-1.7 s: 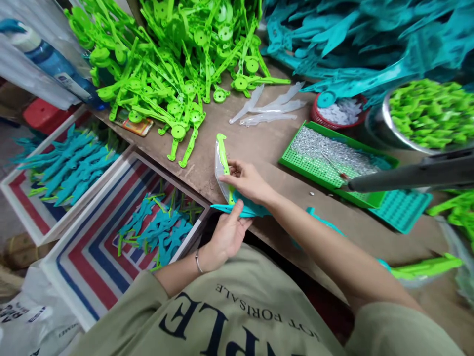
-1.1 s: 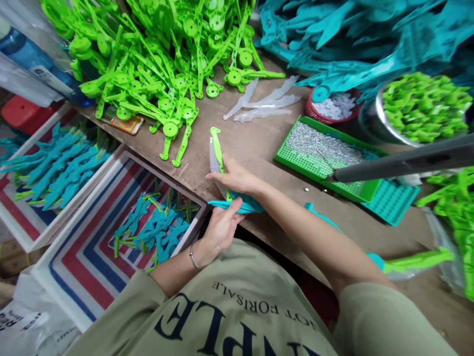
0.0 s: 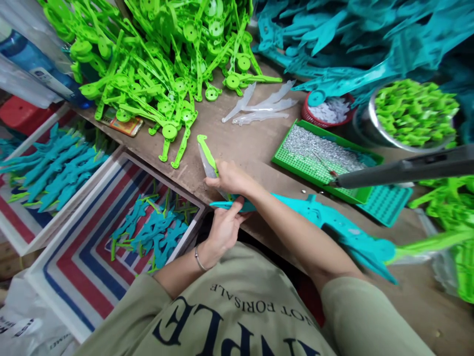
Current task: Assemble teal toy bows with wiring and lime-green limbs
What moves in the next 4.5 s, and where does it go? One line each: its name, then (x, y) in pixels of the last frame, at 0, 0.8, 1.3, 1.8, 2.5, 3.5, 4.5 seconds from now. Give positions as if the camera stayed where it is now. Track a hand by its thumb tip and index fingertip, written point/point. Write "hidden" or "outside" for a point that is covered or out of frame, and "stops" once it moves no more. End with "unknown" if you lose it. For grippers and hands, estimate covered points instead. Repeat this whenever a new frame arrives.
teal toy bow with lime-green limbs: (311, 213) (318, 224) (278, 213) (210, 237) hidden hidden hidden
left hand: (248, 199)/(243, 201) (252, 200)/(246, 201) (210, 186)/(217, 189) (209, 238)/(209, 221) unknown
right hand: (204, 180)/(213, 172) (210, 170)/(221, 166) (303, 245)/(302, 219) (227, 249)/(208, 231) (269, 227)/(264, 221) outside unknown

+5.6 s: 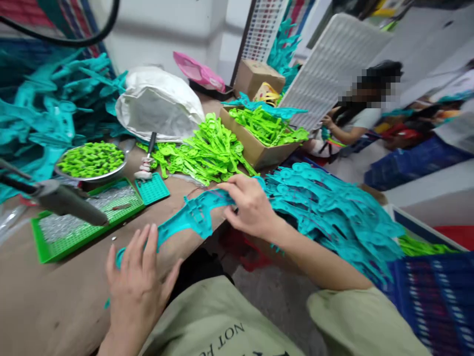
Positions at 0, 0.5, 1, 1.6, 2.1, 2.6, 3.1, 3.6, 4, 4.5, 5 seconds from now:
teal bow half-shell with LED wiring: (196, 215) (106, 282) (177, 230) stops
bunch of teal bow half-shells: (326, 203) (326, 203) (326, 203) (321, 199) (324, 200) (322, 201) (317, 199) (319, 195) (327, 194) (324, 201) (323, 200)
right hand: (228, 205)/(215, 189) (145, 251)/(133, 235) (362, 186)/(366, 179) (348, 204)/(361, 186) (353, 187)/(344, 182) (346, 198)/(355, 180) (345, 209)/(363, 180) (352, 202)/(365, 182) (362, 199)/(366, 185) (345, 205)/(351, 192) (351, 207)/(349, 195)

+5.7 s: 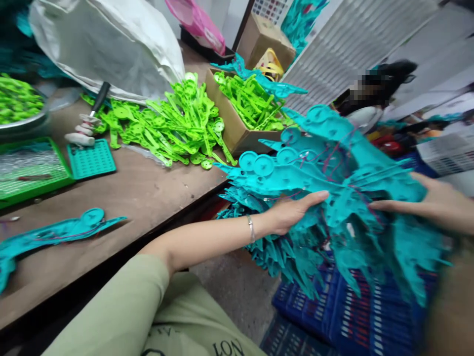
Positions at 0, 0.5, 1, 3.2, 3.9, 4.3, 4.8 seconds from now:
teal bow half-shell with LED wiring: (11, 254) (11, 254) (11, 254) outside outside outside outside
bunch of teal bow half-shells: (344, 188) (242, 96) (184, 88) (168, 124) stops
left hand: (331, 192)/(328, 190) (223, 88)/(231, 91) (165, 78)/(177, 87) (18, 302)/outside (14, 296)/outside outside/(15, 237) (44, 224)/(57, 218)

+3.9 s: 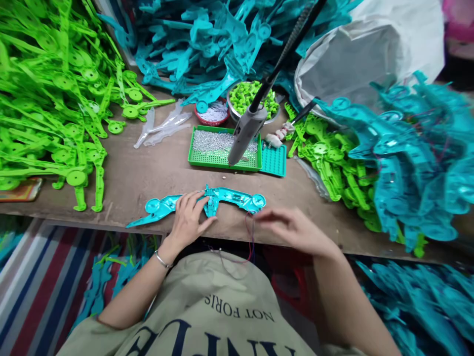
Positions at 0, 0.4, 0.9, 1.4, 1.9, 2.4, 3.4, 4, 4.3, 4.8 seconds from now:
small silver button battery: hidden hidden hidden hidden (238, 191) (238, 203) (242, 199) stops
left hand: (214, 215)/(210, 199) (216, 186)/(224, 180) (234, 180)/(237, 179) (239, 181)/(238, 185) (234, 193)/(240, 188) (236, 206)/(236, 183) (220, 222)/(218, 190) (220, 216)/(227, 192) (218, 216)/(223, 194) (218, 219)/(224, 197)
right hand: (260, 225)/(250, 220) (251, 177)/(242, 174) (247, 180)/(242, 183) (249, 189)/(242, 187) (239, 190)/(238, 189) (236, 206)/(237, 205) (242, 197)/(240, 197) stops

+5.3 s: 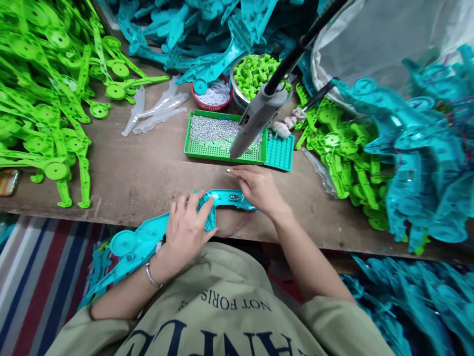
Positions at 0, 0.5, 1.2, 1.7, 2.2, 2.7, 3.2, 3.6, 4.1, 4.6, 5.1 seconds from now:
teal bow half-shell with LED wiring: (207, 208) (209, 207) (214, 206) (213, 192) stops
small silver button battery: (228, 170) (247, 186) (241, 192) hidden hidden hidden hidden hidden hidden hidden hidden
left hand: (208, 221)/(212, 198) (212, 221)/(214, 198) (215, 217)/(221, 197) (217, 212)/(219, 185) (217, 251)/(215, 243) (221, 248)/(225, 247) (191, 211)/(197, 214) (187, 206)/(189, 209) (177, 205)/(180, 201) (214, 235)/(214, 231) (224, 244)/(223, 244)
right hand: (238, 180)/(225, 177) (247, 186)/(243, 185) (244, 194)/(238, 194) (272, 199)/(264, 188) (271, 205)/(265, 201) (270, 216)/(271, 209) (271, 211)/(275, 207) (259, 218)/(265, 215) (264, 225)/(267, 219) (276, 217)/(272, 214) (268, 217)/(266, 212)

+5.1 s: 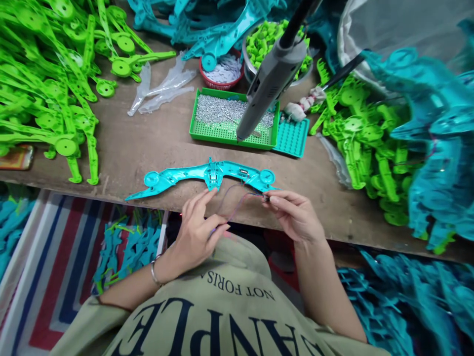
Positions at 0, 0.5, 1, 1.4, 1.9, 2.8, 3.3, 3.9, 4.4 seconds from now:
left hand: (224, 224)/(223, 224) (192, 206)/(192, 209) (189, 206)/(188, 201) (217, 194)/(215, 189) (207, 185)/(210, 185) (199, 198)/(200, 204) (214, 194)/(211, 175) (215, 186)/(215, 189) (210, 201)/(210, 164)
right hand: (271, 199)/(269, 195) (275, 196)/(274, 191) (274, 195)/(271, 197) (198, 226)/(202, 220) (211, 210)/(208, 212) (225, 206)/(213, 196) (236, 183)/(235, 190) (230, 184)/(226, 185) (244, 174)/(242, 182)

